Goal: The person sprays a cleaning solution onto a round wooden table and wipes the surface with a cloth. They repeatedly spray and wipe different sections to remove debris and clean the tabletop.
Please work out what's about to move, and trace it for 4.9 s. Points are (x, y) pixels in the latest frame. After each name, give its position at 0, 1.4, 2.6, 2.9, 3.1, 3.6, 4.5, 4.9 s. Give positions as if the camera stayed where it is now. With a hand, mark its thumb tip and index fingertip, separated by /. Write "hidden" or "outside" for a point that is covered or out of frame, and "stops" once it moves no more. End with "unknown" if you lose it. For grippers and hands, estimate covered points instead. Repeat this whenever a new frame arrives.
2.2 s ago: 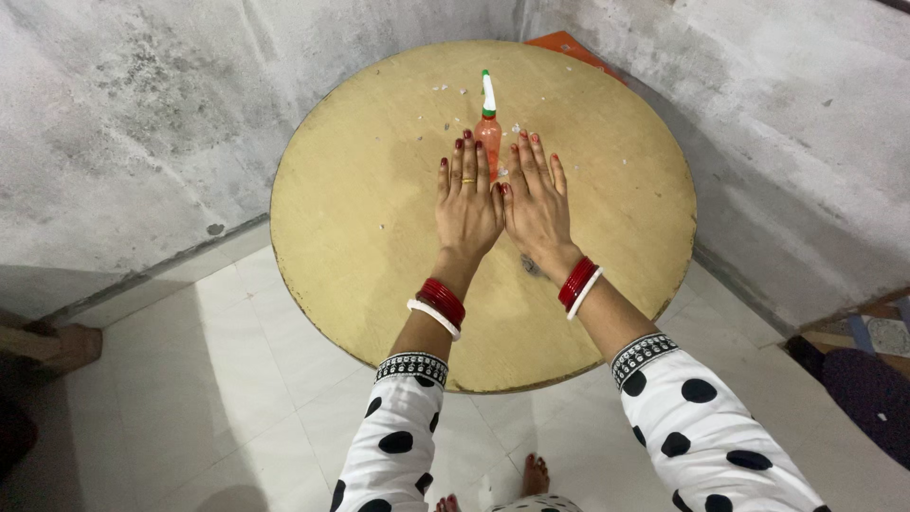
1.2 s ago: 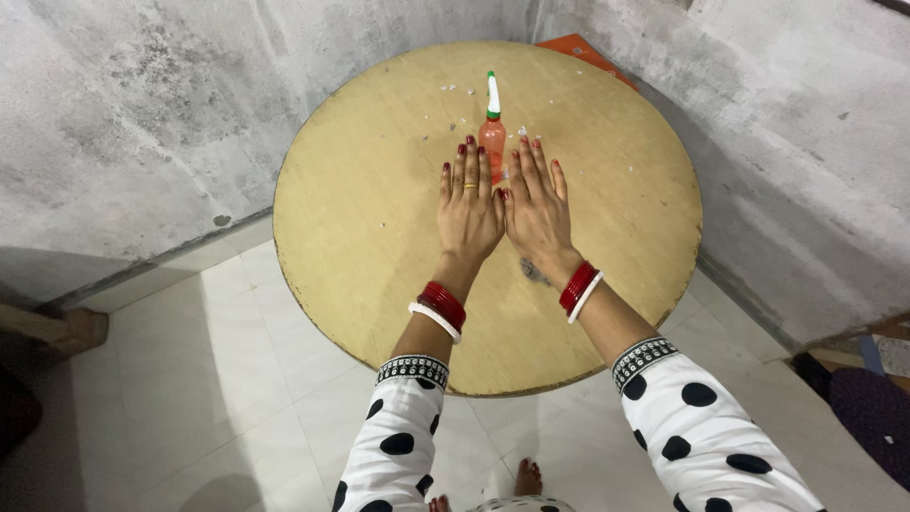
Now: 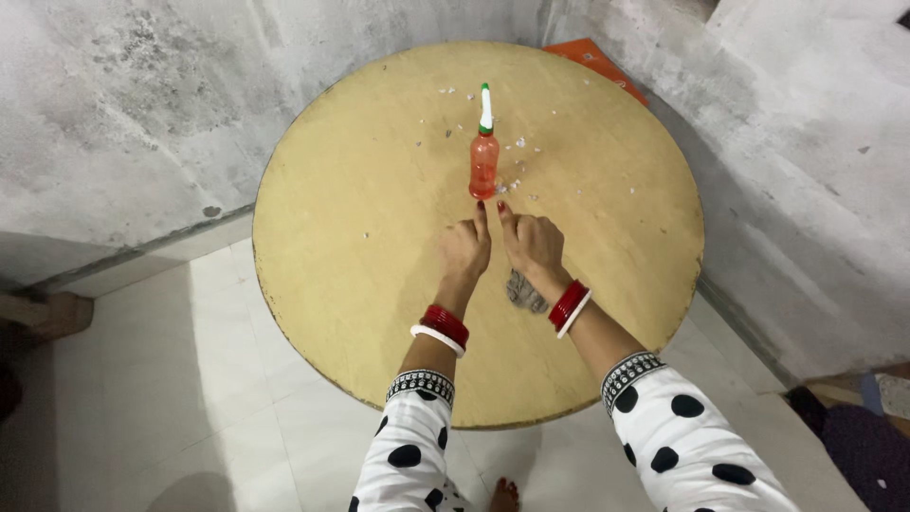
orange spray bottle with white and green nozzle: (483, 152) (486, 172) (460, 194) (457, 204) (460, 206) (475, 207) (523, 216) (518, 216)
left hand: (485, 204)/(482, 233) (494, 197)/(474, 168) (480, 228)/(450, 211) (478, 236)/(450, 219) (480, 237)/(449, 219) (494, 236)/(465, 218) (535, 257)/(515, 226) (532, 258)/(511, 228)
right hand: (501, 204)/(512, 240) (484, 168)/(492, 151) (446, 178)/(462, 154) (438, 173)/(447, 155) (441, 170)/(450, 155) (460, 168)/(468, 159) (521, 175)/(537, 166) (514, 176)/(529, 165)

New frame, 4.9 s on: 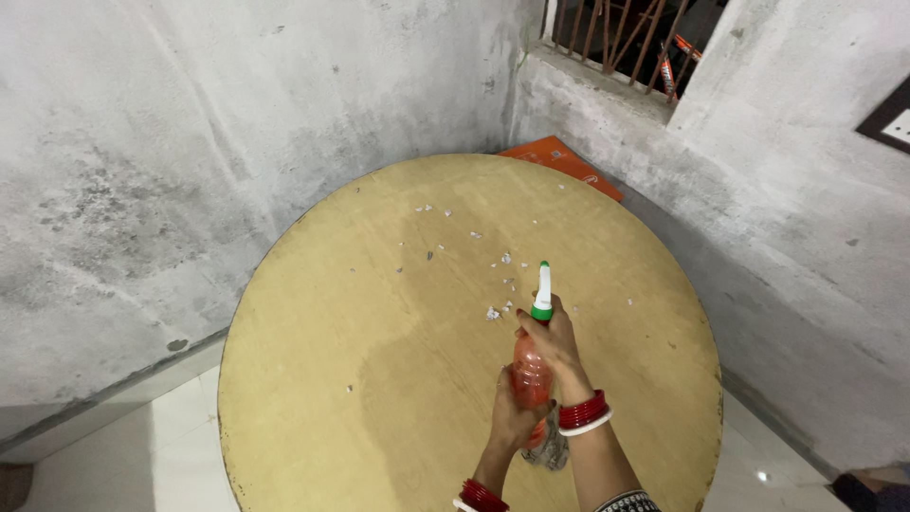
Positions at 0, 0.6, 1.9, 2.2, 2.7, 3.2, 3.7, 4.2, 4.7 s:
orange spray bottle with white and green nozzle: (533, 363) (519, 365) (452, 376) (444, 376) (434, 381) (431, 390) (416, 408) (408, 437) (433, 478)
left hand: (554, 404)/(522, 364) (541, 401)/(513, 363) (484, 400)/(449, 378) (477, 400)/(440, 379) (465, 399)/(432, 383) (466, 401)/(431, 390) (456, 410)/(417, 407) (452, 433)/(408, 436) (476, 471)/(431, 472)
right hand: (520, 313)/(534, 294) (503, 315)/(512, 296) (418, 335)/(426, 314) (409, 336)/(415, 315) (395, 343)/(401, 322) (390, 357)/(391, 334) (366, 382)/(362, 359) (352, 421)/(343, 395) (375, 462)/(368, 437)

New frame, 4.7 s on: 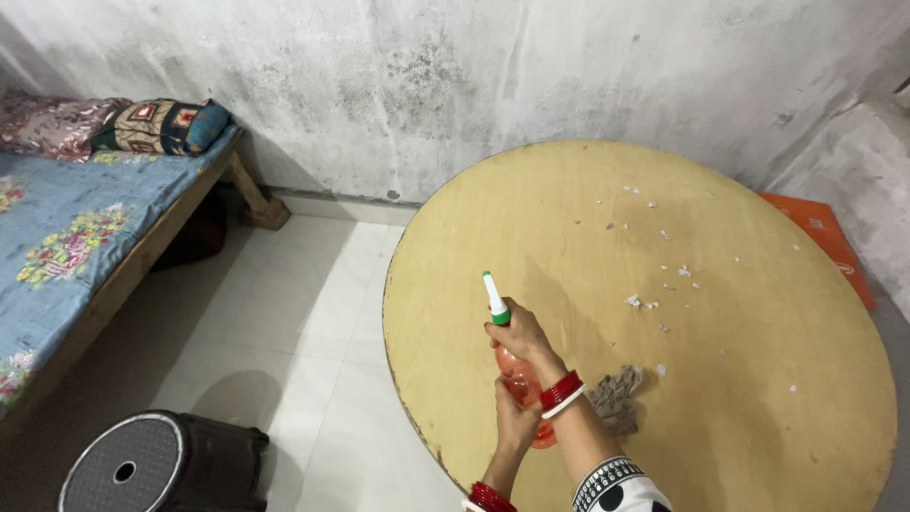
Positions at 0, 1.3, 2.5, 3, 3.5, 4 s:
orange spray bottle with white and green nozzle: (516, 371) (584, 463) outside outside outside outside
left hand: (549, 394)/(515, 371) (612, 503)/(579, 460) outside outside outside outside
right hand: (488, 325)/(492, 309) (567, 401)/(578, 380) (712, 468)/(722, 453) (804, 505)/(815, 497) outside (731, 494)/(740, 485)

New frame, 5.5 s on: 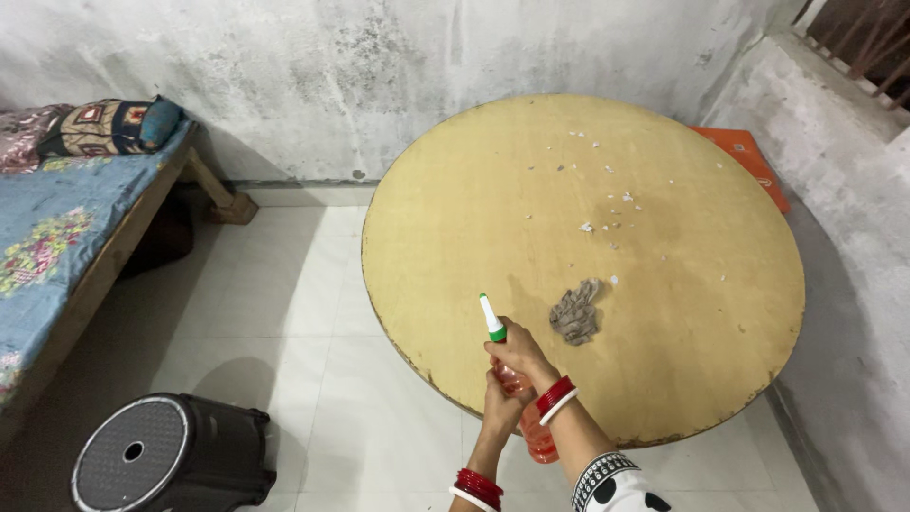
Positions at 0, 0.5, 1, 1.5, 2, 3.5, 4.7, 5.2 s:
orange spray bottle with white and green nozzle: (512, 380) (533, 376) (580, 355) (596, 317) (583, 270) (557, 209) stops
grey cleaning cloth: (576, 313) (576, 313) (576, 313) (576, 313) (576, 313) (573, 352) (571, 291) (597, 260)
left hand: (537, 387)/(506, 367) (555, 387)/(524, 357) (597, 367)/(567, 339) (615, 334)/(579, 299) (591, 291)/(572, 265) (549, 295)/(527, 276) (574, 315)/(554, 297) (573, 307)/(553, 290)
right hand: (489, 343)/(490, 326) (510, 336)/(514, 319) (562, 317)/(567, 307) (578, 285)/(586, 275) (571, 239)/(581, 227) (554, 369)/(557, 348) (572, 308)/(559, 296) (596, 281)/(585, 263)

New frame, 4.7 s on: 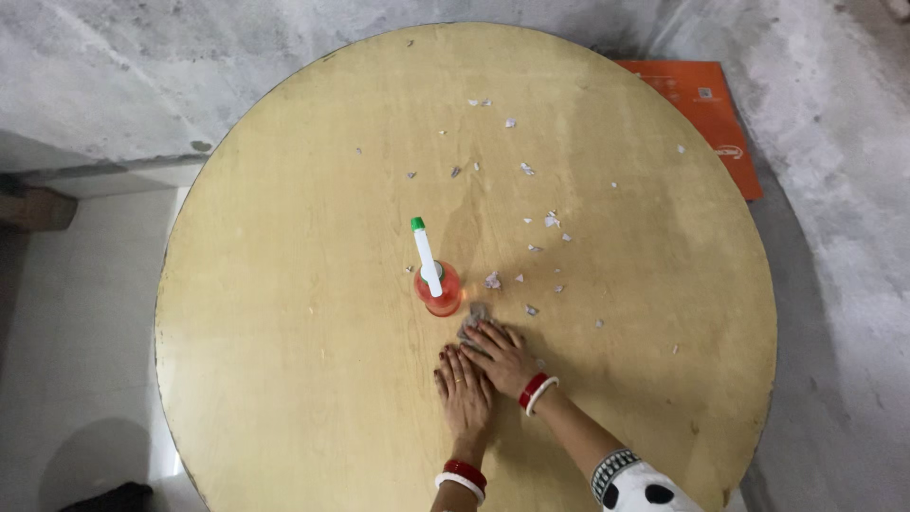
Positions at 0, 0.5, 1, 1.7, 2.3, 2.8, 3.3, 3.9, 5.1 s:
grey cleaning cloth: (482, 329) (517, 279) (515, 312) (513, 279) (518, 324) (590, 291) (581, 352) (614, 421) (632, 315)
left hand: (483, 374)/(457, 348) (481, 363)/(454, 340) (482, 362)/(455, 337) (512, 360)/(485, 333) (508, 361)/(480, 335) (511, 366)/(484, 340) (534, 412)/(502, 388) (571, 433)/(539, 406) (607, 387)/(574, 365)
right hand: (481, 363)/(464, 345) (514, 313)/(499, 289) (521, 339)/(503, 317) (516, 307)/(497, 286) (516, 356)/(503, 334) (574, 313)/(567, 291) (575, 368)/(556, 350) (600, 437)/(583, 416) (623, 339)/(602, 321)

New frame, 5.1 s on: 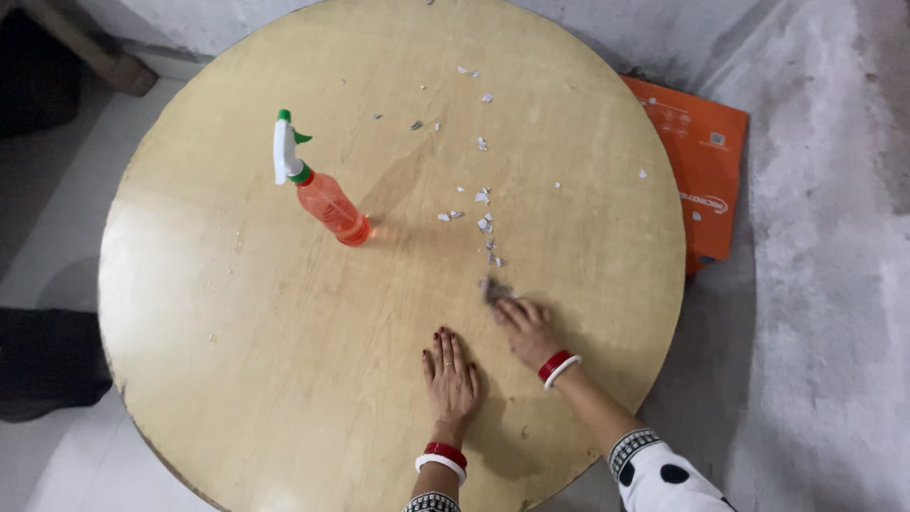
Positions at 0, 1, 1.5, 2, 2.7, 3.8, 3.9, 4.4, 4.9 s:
grey cleaning cloth: (499, 297) (461, 280) (472, 225) (462, 197) (442, 188) (342, 165) (347, 158) (405, 134) (431, 132)
left hand: (471, 367)/(450, 334) (438, 304)/(421, 280) (437, 295)/(416, 268) (435, 295)/(415, 271) (431, 246)/(409, 222) (428, 243)/(408, 220) (429, 243)/(409, 219) (433, 247)/(412, 223) (432, 213)/(409, 189)
right hand: (514, 335)/(500, 310) (469, 328)/(456, 304) (467, 257)/(460, 236) (469, 231)/(457, 210) (453, 216)/(444, 198) (352, 202)/(348, 198) (359, 190)/(356, 187) (399, 164)/(391, 154) (435, 158)/(432, 138)

